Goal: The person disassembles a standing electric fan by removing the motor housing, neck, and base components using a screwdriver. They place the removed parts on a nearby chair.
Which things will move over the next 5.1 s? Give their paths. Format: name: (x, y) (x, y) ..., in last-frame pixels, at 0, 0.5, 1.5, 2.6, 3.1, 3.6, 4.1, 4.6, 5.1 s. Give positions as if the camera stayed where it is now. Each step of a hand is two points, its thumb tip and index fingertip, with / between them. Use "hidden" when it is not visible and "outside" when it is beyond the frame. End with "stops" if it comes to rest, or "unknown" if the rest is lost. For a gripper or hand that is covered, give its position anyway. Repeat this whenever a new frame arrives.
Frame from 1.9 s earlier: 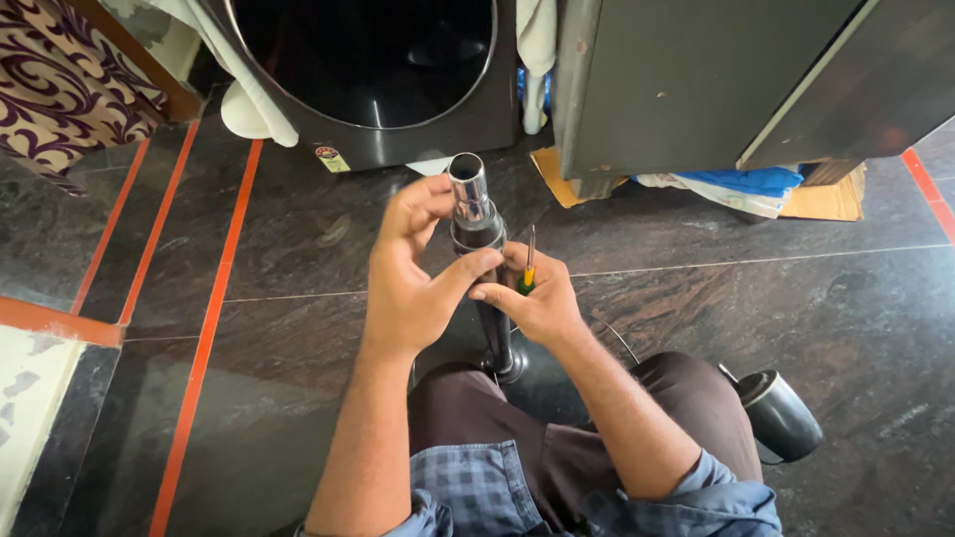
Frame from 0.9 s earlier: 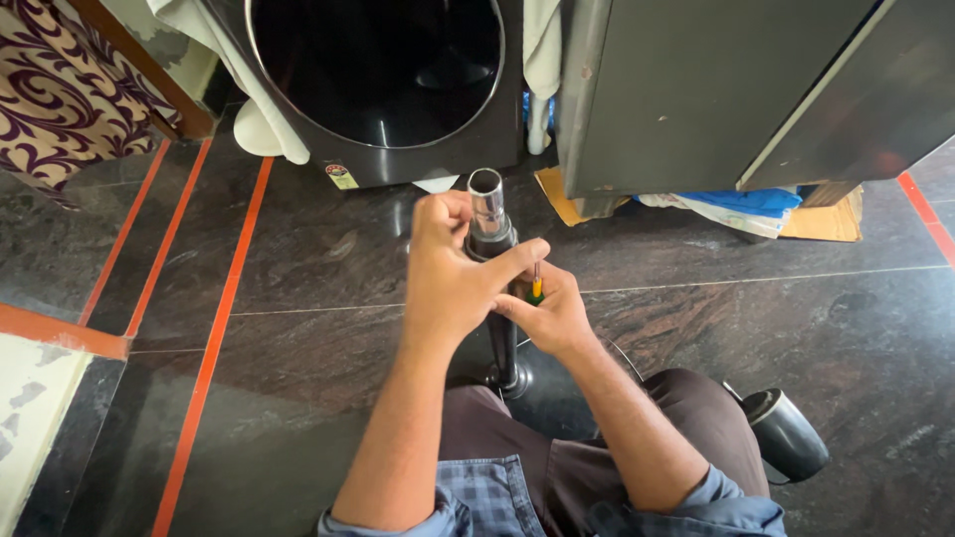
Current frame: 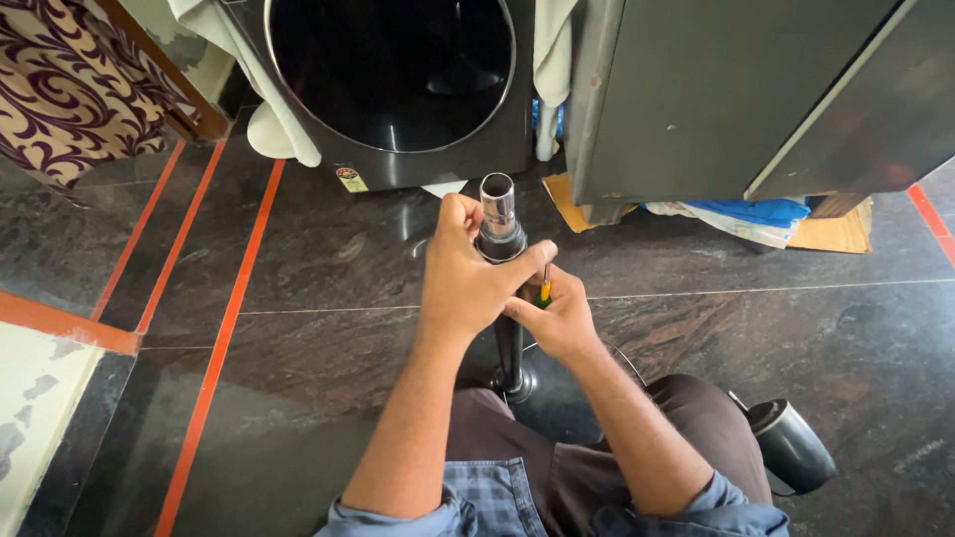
green and yellow screwdriver: (546, 291) (542, 294) (538, 293) (551, 236) (572, 252) (278, 395) outside outside outside
small black plastic collar nut: (501, 243) (498, 253) (491, 240) (384, 238) (309, 288) (147, 460) outside outside outside
left hand: (542, 247)/(483, 225) (521, 279)/(490, 201) (537, 262)/(497, 220) (390, 249)/(383, 211) (335, 296)/(312, 249) (220, 448)/(130, 422) outside outside outside
right hand: (503, 302)/(507, 280) (491, 309)/(501, 281) (491, 305)/(497, 281) (493, 244)/(493, 218) (513, 232)/(508, 217) (272, 420)/(246, 402) outside outside outside

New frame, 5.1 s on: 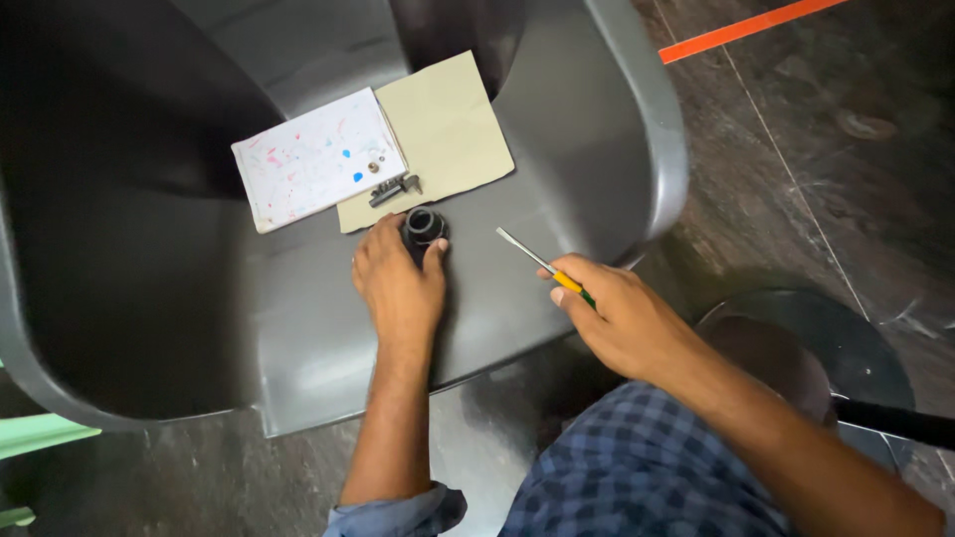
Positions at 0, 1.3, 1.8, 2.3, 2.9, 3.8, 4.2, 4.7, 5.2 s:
green and yellow screwdriver: (566, 280) (913, 309) (815, 345) (805, 357) (868, 401) (859, 393) (775, 353) (779, 345) (807, 361)
small black plastic collar nut: (424, 230) (584, 258) hidden hidden hidden hidden hidden hidden hidden
black dome-shaped cover ring: (748, 389) (748, 389) (748, 389) (748, 389) (750, 401) (759, 397) (753, 386) (771, 375) (791, 378)
left hand: (442, 246)/(399, 216) (892, 316)/(911, 263) (860, 317)/(855, 324) (855, 373)/(846, 370) (845, 413)/(838, 402) (842, 404)/(826, 393) (817, 364)/(809, 359) (832, 377)/(823, 367) (874, 392)/(860, 388)
right hand: (554, 292)/(548, 276) (903, 333)/(929, 279) (852, 406)/(873, 390) (828, 439)/(821, 427) (792, 437)/(792, 433) (809, 439)/(808, 440) (823, 435)/(822, 428) (849, 429)/(852, 418) (871, 437)/(881, 419)

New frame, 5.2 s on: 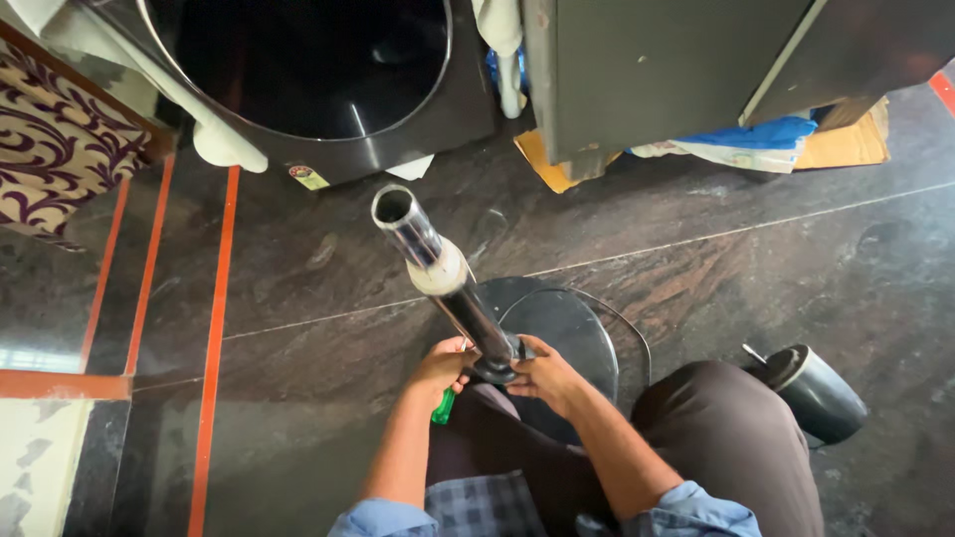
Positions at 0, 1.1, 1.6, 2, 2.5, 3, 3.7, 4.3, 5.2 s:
green and yellow screwdriver: (449, 391) (392, 322) (372, 339) (358, 344) (306, 343) (301, 312) (367, 360) (394, 358) (384, 354)
black dome-shaped cover ring: (495, 359) (456, 305) (447, 310) (435, 304) (411, 291) (426, 265) (556, 314) (521, 378) (512, 374)
left hand: (483, 349)/(481, 353) (419, 301)/(425, 297) (399, 308)/(413, 291) (374, 311)/(394, 285) (337, 305)/(361, 282) (350, 281)/(385, 240) (439, 352)/(410, 286) (467, 349)/(446, 284) (462, 349)/(439, 279)
right hand: (516, 363)/(512, 339) (483, 309)/(471, 266) (475, 307)/(455, 273) (474, 312)/(452, 260) (433, 355)/(435, 218) (400, 314)/(396, 168) (519, 275)/(503, 247) (499, 359)/(470, 318) (485, 362)/(467, 318)

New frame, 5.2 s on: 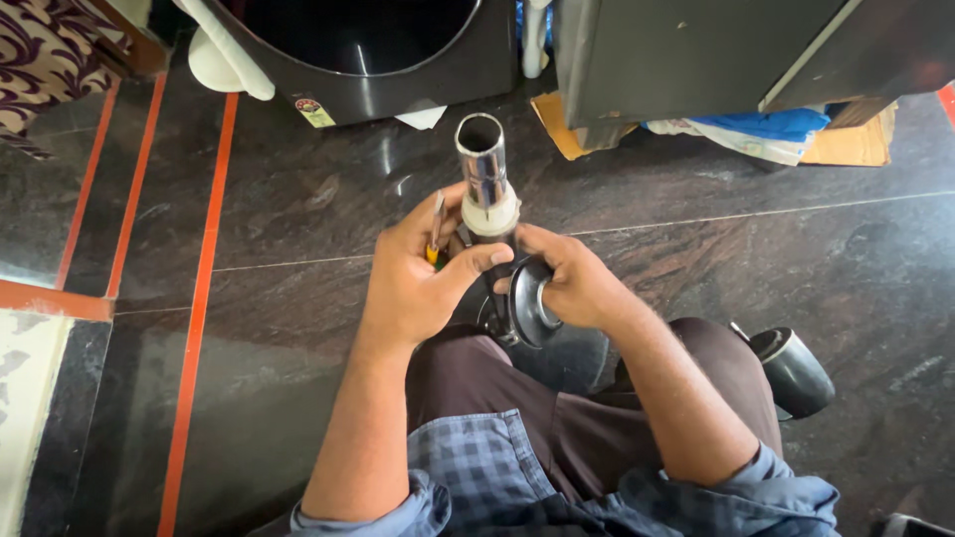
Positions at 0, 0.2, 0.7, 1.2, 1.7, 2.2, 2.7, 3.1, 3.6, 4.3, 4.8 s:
green and yellow screwdriver: (433, 252) (442, 237) (439, 245) (433, 241) (438, 294) (365, 410) outside outside outside outside (204, 531)
black dome-shaped cover ring: (531, 301) (540, 292) (535, 298) (529, 293) (547, 294) (434, 354) outside outside outside outside outside
left hand: (509, 251)/(491, 186) (515, 237)/(500, 175) (511, 244)/(490, 182) (503, 229)/(480, 165) (486, 274)/(470, 237) (374, 366)/(406, 374) outside outside outside outside outside/(152, 485)
right hand: (508, 288)/(496, 244) (520, 277)/(498, 234) (501, 284)/(495, 238) (496, 275)/(489, 220) (524, 267)/(529, 219) (451, 329)/(435, 283) outside/(54, 528) outside outside outside (257, 536)/(256, 507)

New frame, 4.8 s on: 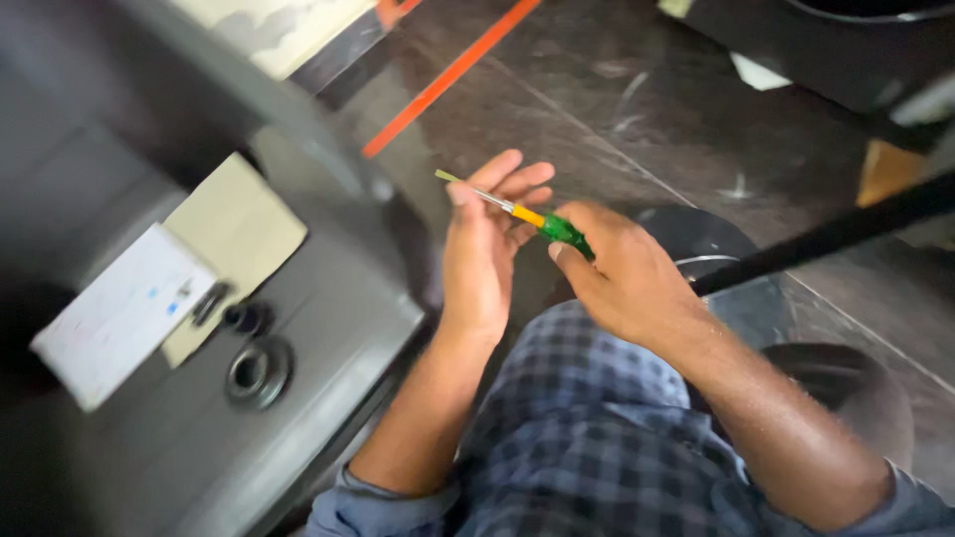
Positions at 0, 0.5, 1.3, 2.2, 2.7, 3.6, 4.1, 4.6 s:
green and yellow screwdriver: (528, 216) (734, 265) (849, 372) (841, 327) (822, 334) (799, 335) (781, 328) (777, 353)
left hand: (457, 190)/(515, 154) (707, 241)/(706, 179) (813, 291)/(820, 252) (828, 279)/(833, 267) (822, 281)/(836, 256) (739, 310)/(752, 276) (746, 298)/(760, 260) (724, 313)/(725, 277)
right hand: (555, 253)/(559, 235) (745, 301)/(755, 283) (882, 406)/(880, 384) (872, 360)/(870, 341) (851, 364)/(845, 350) (823, 352)/(817, 343) (790, 352)/(794, 348) (779, 369)/(786, 368)

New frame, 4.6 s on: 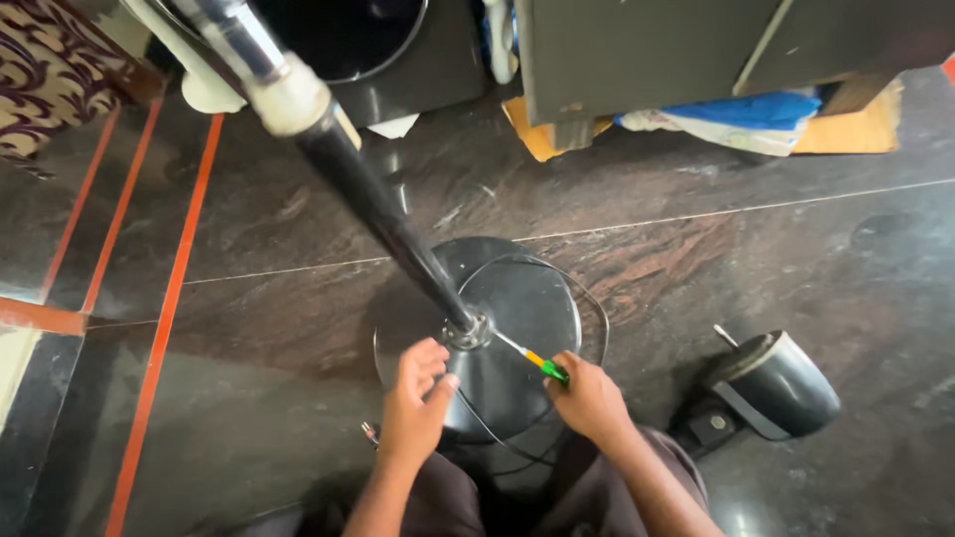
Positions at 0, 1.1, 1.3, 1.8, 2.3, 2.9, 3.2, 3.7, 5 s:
green and yellow screwdriver: (534, 358) (480, 415) (488, 413) (526, 444) (508, 422) (496, 427) (501, 429) (496, 404) (518, 361)
left hand: (451, 380)/(432, 344) (461, 388)/(475, 385) (471, 384)/(483, 384) (444, 389)/(443, 382) (491, 421)/(499, 414) (489, 427)/(508, 390) (496, 430)/(520, 391) (479, 386)/(487, 390) (469, 376)/(467, 369)
right hand: (544, 374)/(553, 364) (487, 451)/(495, 441) (498, 441)/(506, 427) (515, 443)/(526, 423) (519, 442)/(513, 410) (516, 443)/(519, 424) (512, 441)/(519, 424) (511, 429)/(526, 413) (529, 367)/(537, 352)

